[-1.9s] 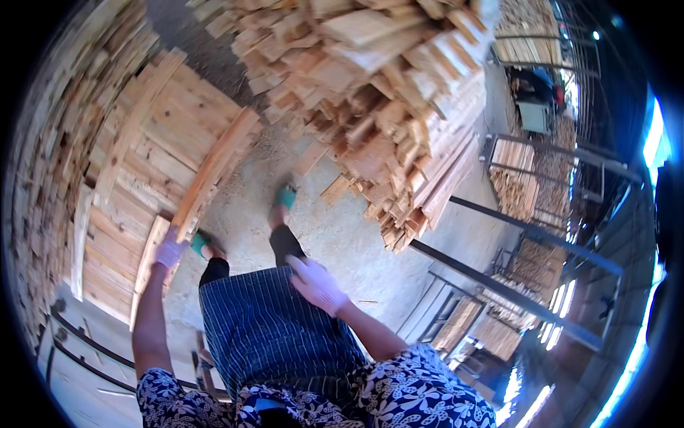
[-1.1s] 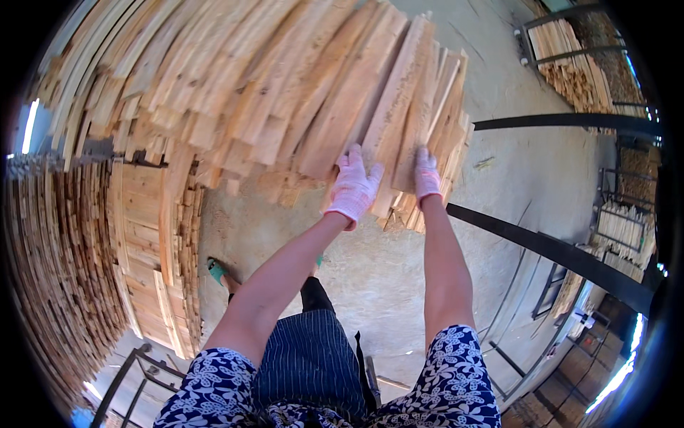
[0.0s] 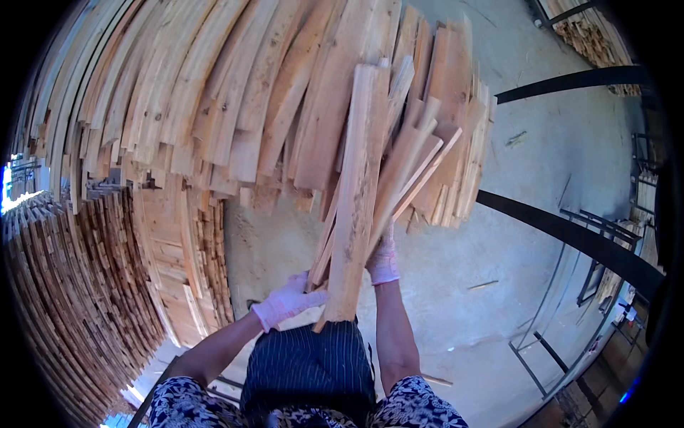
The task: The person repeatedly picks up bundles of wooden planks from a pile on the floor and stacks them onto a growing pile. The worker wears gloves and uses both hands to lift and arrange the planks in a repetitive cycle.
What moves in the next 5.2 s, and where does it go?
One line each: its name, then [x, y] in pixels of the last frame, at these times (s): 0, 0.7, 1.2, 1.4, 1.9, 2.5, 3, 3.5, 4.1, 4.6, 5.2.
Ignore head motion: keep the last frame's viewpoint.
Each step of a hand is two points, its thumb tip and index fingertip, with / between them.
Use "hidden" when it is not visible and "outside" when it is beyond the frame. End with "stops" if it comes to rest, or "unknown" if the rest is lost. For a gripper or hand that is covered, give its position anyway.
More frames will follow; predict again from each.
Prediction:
bundle of wooden planks: [369, 190] [298, 308] [182, 332] [153, 329] [171, 309] [166, 323] [171, 330] [171, 329] [175, 339] [175, 339] [178, 322]
left hand: [330, 297]/[318, 261] [297, 361]/[289, 325] [221, 348]/[225, 328] [184, 331]/[193, 317] [203, 313]/[199, 320] [199, 326]/[194, 332] [205, 337]/[200, 342] stops
right hand: [395, 224]/[371, 214] [339, 315]/[324, 300] [222, 313]/[232, 300] [171, 299]/[187, 294] [191, 279]/[193, 264] [182, 288]/[172, 271] [188, 302]/[171, 286] [196, 309]/[182, 294] [182, 314]/[171, 316] [179, 320]/[167, 323] [195, 306]/[176, 293]

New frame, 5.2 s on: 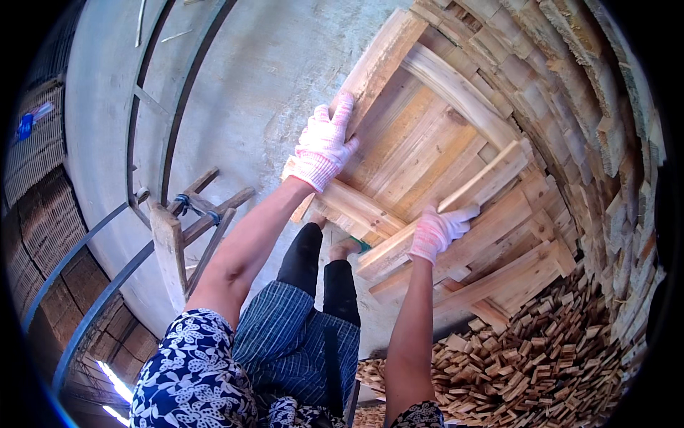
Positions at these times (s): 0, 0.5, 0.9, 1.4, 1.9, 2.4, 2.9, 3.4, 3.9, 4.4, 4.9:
bundle of wooden planks: [449, 203] [404, 163] [372, 138] [370, 138] [372, 137] [375, 147] [375, 147] [375, 147] [403, 165] [410, 172] [442, 216]
left hand: [350, 141]/[344, 98] [346, 102]/[323, 88] [339, 98]/[318, 86] [329, 93]/[313, 83] [338, 93]/[321, 80] [337, 94]/[321, 83] [333, 93]/[316, 81] [321, 89]/[310, 75] [324, 85]/[313, 72] [317, 85]/[307, 71] [380, 212]/[399, 200]
right hand: [434, 203]/[480, 211] [385, 162]/[439, 157] [376, 149]/[430, 147] [446, 211]/[490, 209] [410, 178]/[456, 164] [484, 221]/[520, 219] [462, 184]/[497, 176] [489, 261]/[519, 266] [466, 213]/[501, 205] [474, 211]/[496, 204] [349, 338]/[356, 329]

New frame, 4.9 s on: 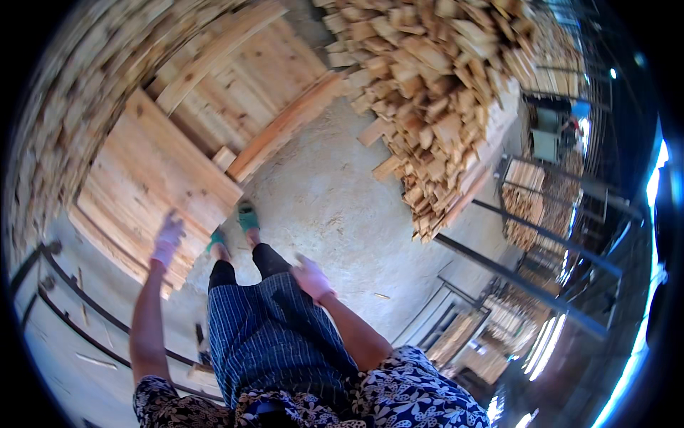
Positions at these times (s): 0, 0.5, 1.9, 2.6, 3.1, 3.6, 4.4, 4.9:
bundle of wooden planks: hidden hidden [437, 196] [418, 212] [413, 230] [396, 249] [311, 223] [273, 87]
left hand: [176, 229]/[171, 212] [327, 260]/[321, 246] [428, 213]/[414, 212] [405, 231]/[392, 226] [420, 246]/[404, 236] [421, 256]/[401, 237] [302, 297]/[272, 248] [297, 137]/[278, 135]
right hand: [292, 268]/[296, 256] [388, 263]/[396, 257] [447, 211]/[441, 217] [421, 233]/[409, 231] [428, 254]/[412, 249] [428, 262]/[408, 250] [352, 261]/[319, 245] [295, 90]/[304, 68]

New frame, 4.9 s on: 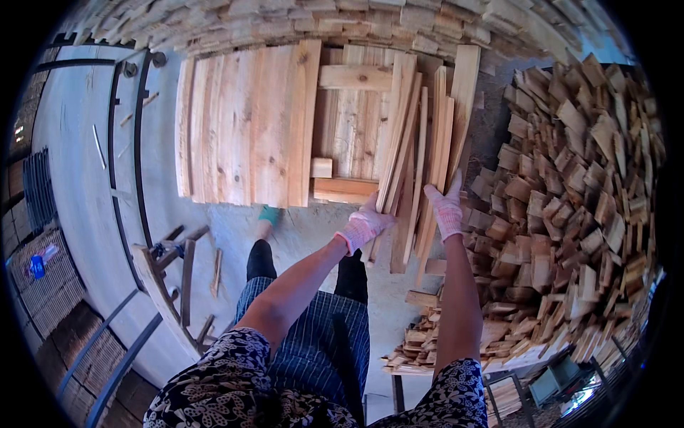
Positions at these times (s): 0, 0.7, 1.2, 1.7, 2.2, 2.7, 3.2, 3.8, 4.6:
bundle of wooden planks: [422, 160] [421, 145] [432, 165] [406, 152] [392, 155] [338, 129] [345, 135] stops
dark brown plank: hidden hidden hidden [375, 160] [344, 167] [278, 151] [262, 164] outside hidden
pair of pale planks: [395, 134] [269, 124] [266, 129] [275, 138] [270, 129] [270, 129] [270, 129] [270, 129] [263, 130]
light brown plank: [462, 118] [458, 147] stops
left hand: [394, 221]/[385, 201] [267, 181]/[250, 159] [270, 195]/[251, 173] [291, 155]/[269, 128] [343, 228]/[324, 209] [281, 194]/[265, 183] [272, 207]/[268, 192] [358, 358]/[376, 337] [289, 148]/[262, 122]
right hand: [433, 184]/[457, 174] [384, 152]/[412, 129] [401, 183]/[429, 161] [375, 143]/[395, 124] [367, 149]/[382, 140] [333, 131]/[352, 112] [320, 183]/[329, 161] outside [398, 205]/[422, 198]

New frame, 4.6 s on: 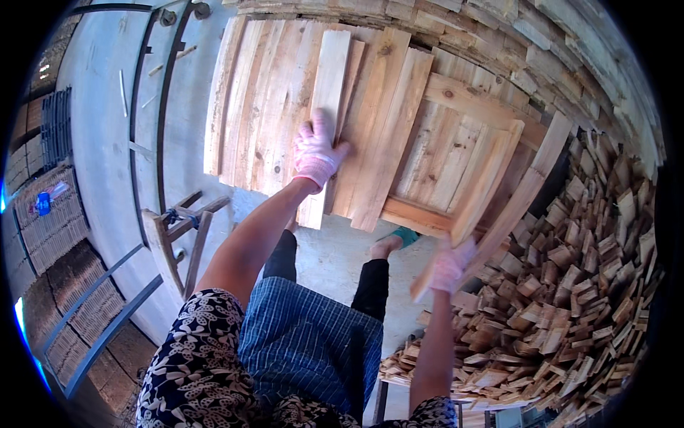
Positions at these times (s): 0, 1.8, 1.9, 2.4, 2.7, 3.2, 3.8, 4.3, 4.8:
pair of pale planks: [325, 123] [341, 114] [334, 117] [336, 127] [334, 119] [281, 170] [265, 218] [280, 200] [276, 190]
light brown plank: [515, 203] [515, 203] [515, 203] [536, 208] [512, 208] [392, 131] [320, 26] [335, 25] [335, 25]
left hand: [346, 145]/[321, 108] [340, 140]/[323, 111] [339, 140]/[322, 111] [339, 134]/[320, 105] [348, 134]/[314, 106] [310, 193]/[302, 178] [285, 227]/[290, 220] [304, 205]/[312, 201] [301, 193]/[307, 192]
right hand: [446, 237]/[470, 235] [503, 145]/[504, 114] [504, 198]/[534, 179] [524, 201]/[557, 194] [499, 206]/[534, 193] [404, 171]/[407, 124] [327, 43]/[302, 11] [263, 75]/[234, 83] [246, 86]/[237, 98]

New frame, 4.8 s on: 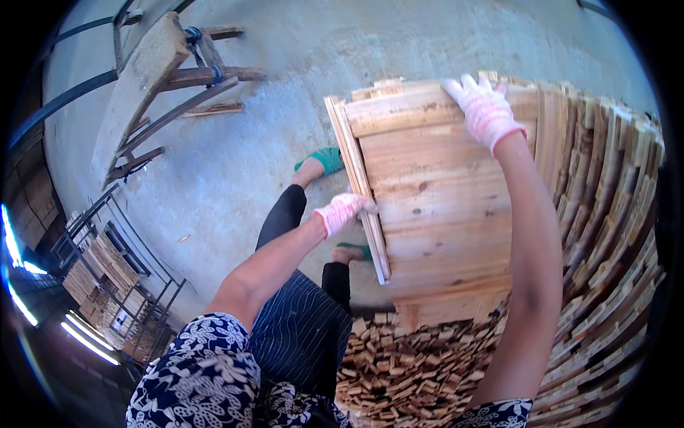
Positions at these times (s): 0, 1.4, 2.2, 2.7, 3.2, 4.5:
pair of pale planks: [360, 190] [420, 334] [426, 257] [415, 236] [425, 255] [336, 353]
left hand: [370, 209]/[371, 208] [336, 269]/[342, 253] [402, 225]/[380, 186] [395, 194]/[413, 192] [388, 171]/[400, 165] [264, 322]/[271, 309]
right hand: [476, 108]/[448, 81] [396, 307]/[417, 299] [390, 251]/[415, 235] [393, 250]/[412, 238] [352, 268]/[379, 259] [266, 325]/[256, 318]

